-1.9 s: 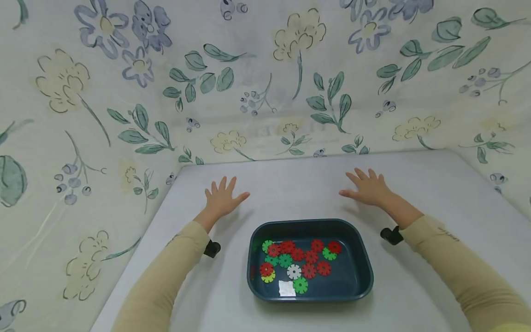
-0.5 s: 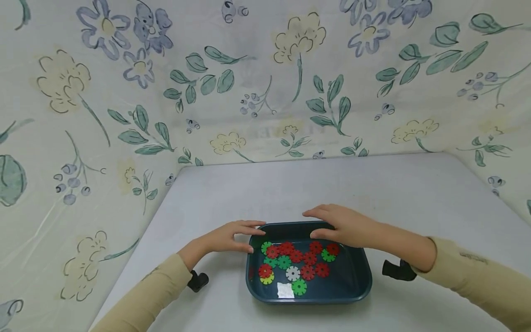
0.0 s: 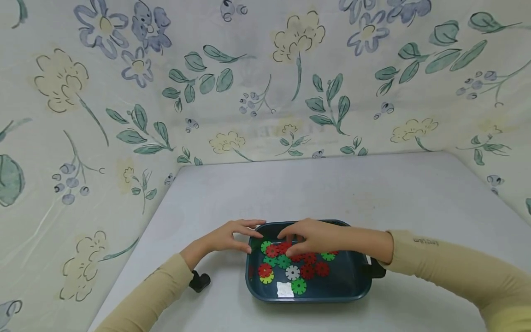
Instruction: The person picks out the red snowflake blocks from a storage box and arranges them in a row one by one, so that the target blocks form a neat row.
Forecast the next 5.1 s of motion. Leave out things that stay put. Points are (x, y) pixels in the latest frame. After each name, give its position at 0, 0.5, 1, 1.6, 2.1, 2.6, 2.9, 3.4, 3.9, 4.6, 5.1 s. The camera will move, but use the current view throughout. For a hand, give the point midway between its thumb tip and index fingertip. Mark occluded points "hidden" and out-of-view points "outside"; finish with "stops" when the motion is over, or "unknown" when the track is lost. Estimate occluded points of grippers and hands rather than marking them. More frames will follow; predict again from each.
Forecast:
red snowflake block: (265, 270) (265, 270) (265, 270) (264, 272) (266, 266) (269, 260) (272, 249) (292, 211) (316, 182) (343, 171) (356, 176)
right hand: (277, 248) (264, 267) (257, 269) (259, 273) (259, 271) (260, 264) (264, 254) (282, 214) (308, 183) (335, 170) (350, 174)

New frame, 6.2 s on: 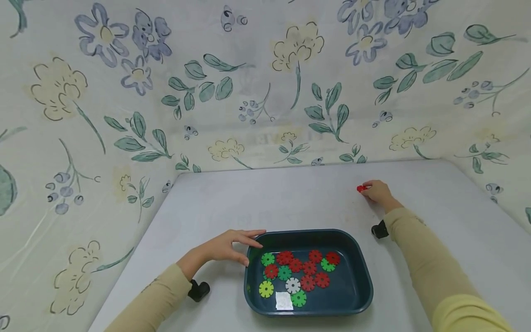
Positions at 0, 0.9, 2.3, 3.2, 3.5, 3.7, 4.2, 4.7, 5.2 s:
red snowflake block: (271, 272) (271, 272) (271, 272) (271, 271) (271, 271) (272, 270) (276, 263) (289, 224) (318, 184)
right hand: (356, 190) (350, 179) (269, 256) (262, 272) (264, 272) (265, 273) (269, 263) (283, 225) (314, 182)

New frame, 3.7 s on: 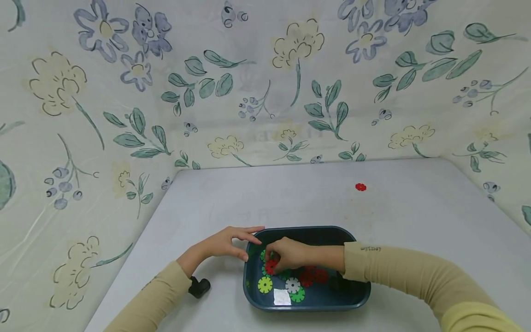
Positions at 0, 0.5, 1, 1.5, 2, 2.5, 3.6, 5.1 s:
red snowflake block: (271, 267) (275, 260) (289, 221) (317, 181) (340, 173) (347, 181) (350, 188) (348, 187)
right hand: (264, 269) (268, 259) (283, 221) (313, 180) (337, 170) (345, 179) (345, 190) (342, 166)

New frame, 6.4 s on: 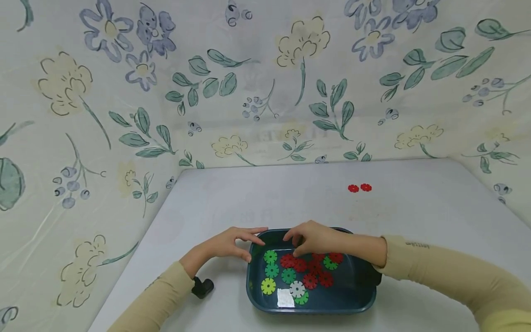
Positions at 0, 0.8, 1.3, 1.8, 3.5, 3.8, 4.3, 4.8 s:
red snowflake block: (288, 261) (287, 264) (288, 267) (289, 268) (339, 180) (340, 185) stops
right hand: (283, 249) (279, 267) (281, 270) (283, 268) (337, 178) (340, 183) (339, 187) (337, 189)

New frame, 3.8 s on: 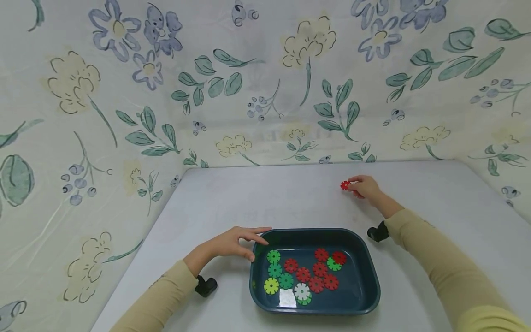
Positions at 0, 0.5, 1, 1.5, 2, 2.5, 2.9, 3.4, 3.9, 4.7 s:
right hand: (344, 184) (344, 188) (342, 190) (346, 185) (356, 164) (334, 186) (308, 221) (287, 259) (283, 266) (283, 268)

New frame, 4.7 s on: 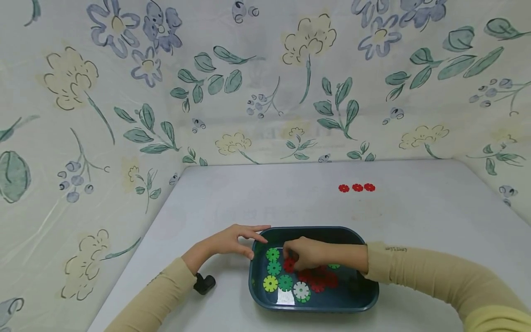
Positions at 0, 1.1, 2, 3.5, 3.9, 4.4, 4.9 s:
red snowflake block: (290, 265) (301, 225) (333, 181) (331, 188) stops
right hand: (283, 266) (296, 225) (328, 179) (327, 189) (334, 187) (339, 186) (337, 167)

